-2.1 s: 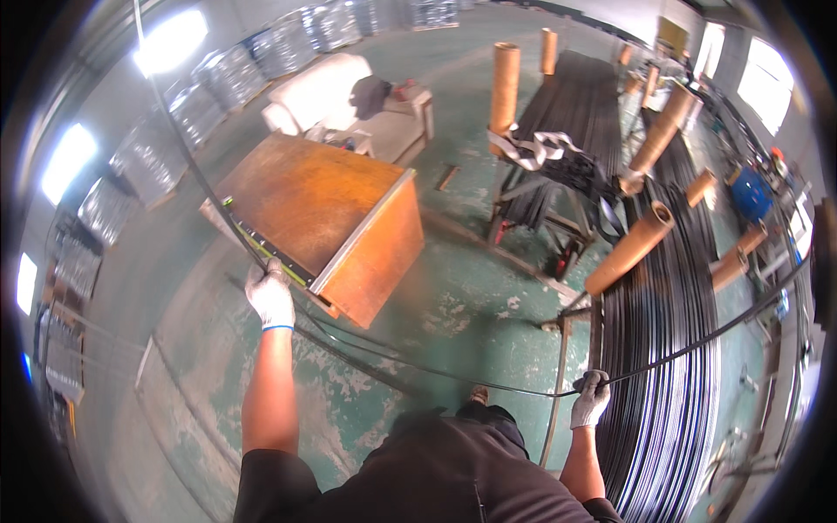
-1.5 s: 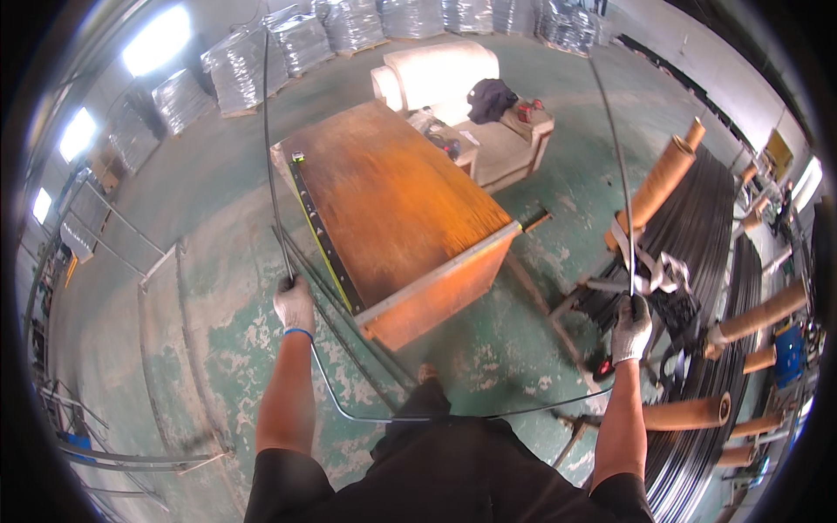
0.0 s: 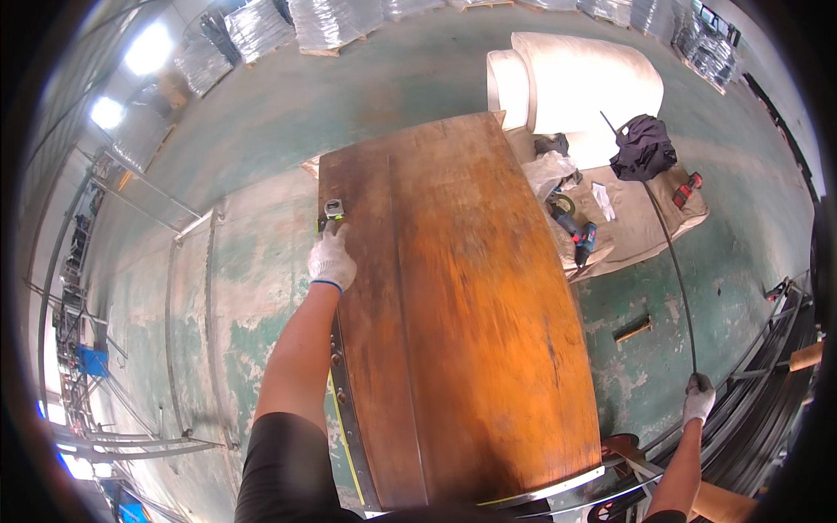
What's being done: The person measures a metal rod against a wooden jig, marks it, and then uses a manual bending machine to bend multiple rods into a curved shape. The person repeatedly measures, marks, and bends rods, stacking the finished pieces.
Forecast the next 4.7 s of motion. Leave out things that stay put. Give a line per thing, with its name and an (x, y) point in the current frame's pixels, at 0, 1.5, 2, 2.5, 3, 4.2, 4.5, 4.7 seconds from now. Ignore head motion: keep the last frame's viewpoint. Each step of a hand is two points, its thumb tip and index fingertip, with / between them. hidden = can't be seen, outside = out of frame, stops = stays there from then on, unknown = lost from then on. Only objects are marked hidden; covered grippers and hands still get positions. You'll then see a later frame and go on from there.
U-shaped bent black metal rod: (549, 513) (545, 482) (535, 476) (523, 473) (516, 471) (512, 471) (519, 467) (513, 460)
small silver and yellow tape measure: (333, 209) (480, 327) stops
left hand: (342, 258)/(347, 227) (440, 448)/(442, 433) (428, 499)/(425, 496) (428, 502)/(422, 500) (435, 503)/(425, 497) (427, 506)/(420, 500) (413, 489)/(406, 486) (408, 480)/(405, 475)
right hand: (694, 376)/(692, 376) (654, 354)/(653, 351) (640, 355)/(642, 341) (638, 412)/(643, 394) (618, 419)/(617, 422) (612, 421)/(611, 420) (593, 434)/(596, 433) (593, 440)/(593, 439)

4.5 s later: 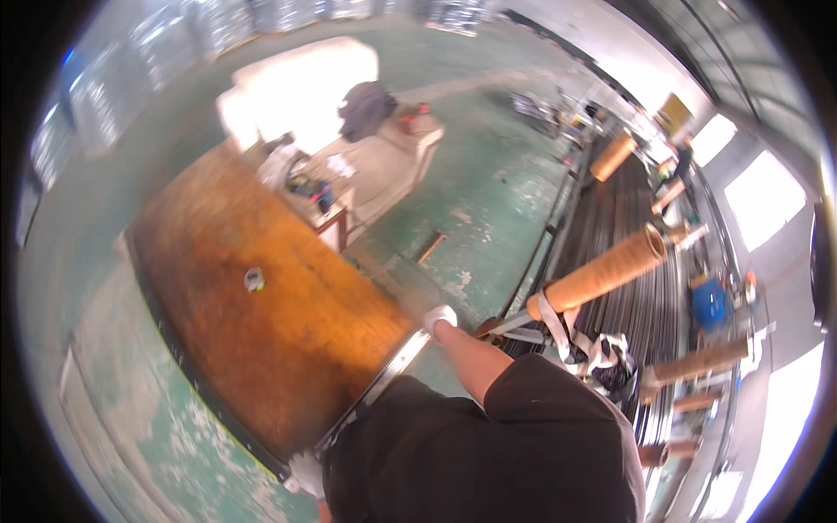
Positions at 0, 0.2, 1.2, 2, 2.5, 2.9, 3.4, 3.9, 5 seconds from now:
left hand: (315, 455)/(310, 456) (310, 453)/(306, 452) (330, 448)/(318, 451) stops
right hand: (422, 325)/(428, 324) (422, 327)/(426, 328) (428, 304)/(432, 308) (431, 301)/(441, 297) (439, 299)/(443, 295) (427, 305)/(431, 300) (430, 305)/(436, 301) (419, 267)/(432, 271) (421, 268)/(431, 270)

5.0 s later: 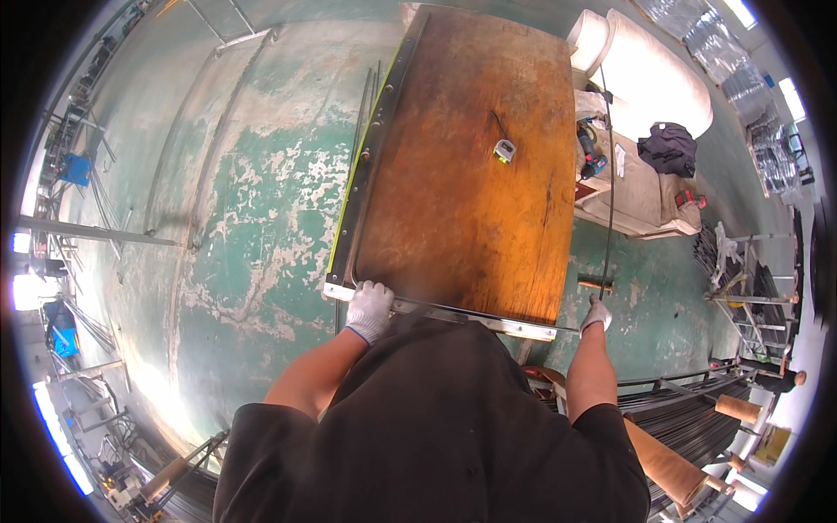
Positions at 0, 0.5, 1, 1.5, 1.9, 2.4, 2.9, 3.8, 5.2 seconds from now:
U-shaped bent black metal rod: (476, 314) (473, 314) (504, 315) (354, 272) (293, 348) (482, 271) (481, 282) (490, 300) (474, 311)
left hand: (385, 306)/(385, 300) (388, 309)/(383, 300) (385, 299)/(380, 284) outside/(563, 12) unknown
right hand: (592, 293)/(592, 302) (590, 293)/(590, 302) (632, 301)/(625, 299) (392, 317)/(410, 271) (361, 309)/(364, 300) (594, 225)/(621, 207) (610, 250)/(613, 256) (612, 290)/(604, 306) (574, 318)/(571, 321)

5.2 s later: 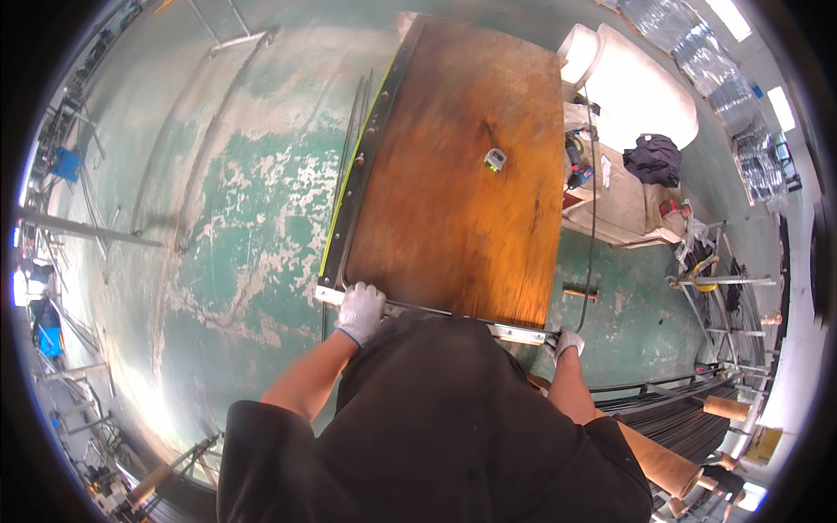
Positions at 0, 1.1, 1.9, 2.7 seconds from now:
left hand: (380, 310)/(377, 303) (382, 313)/(377, 304) (379, 308)/(377, 304) (343, 223)/(324, 213)
right hand: (563, 326)/(559, 329) (573, 302)/(578, 307) (573, 302)/(576, 308) (599, 310)/(591, 317)

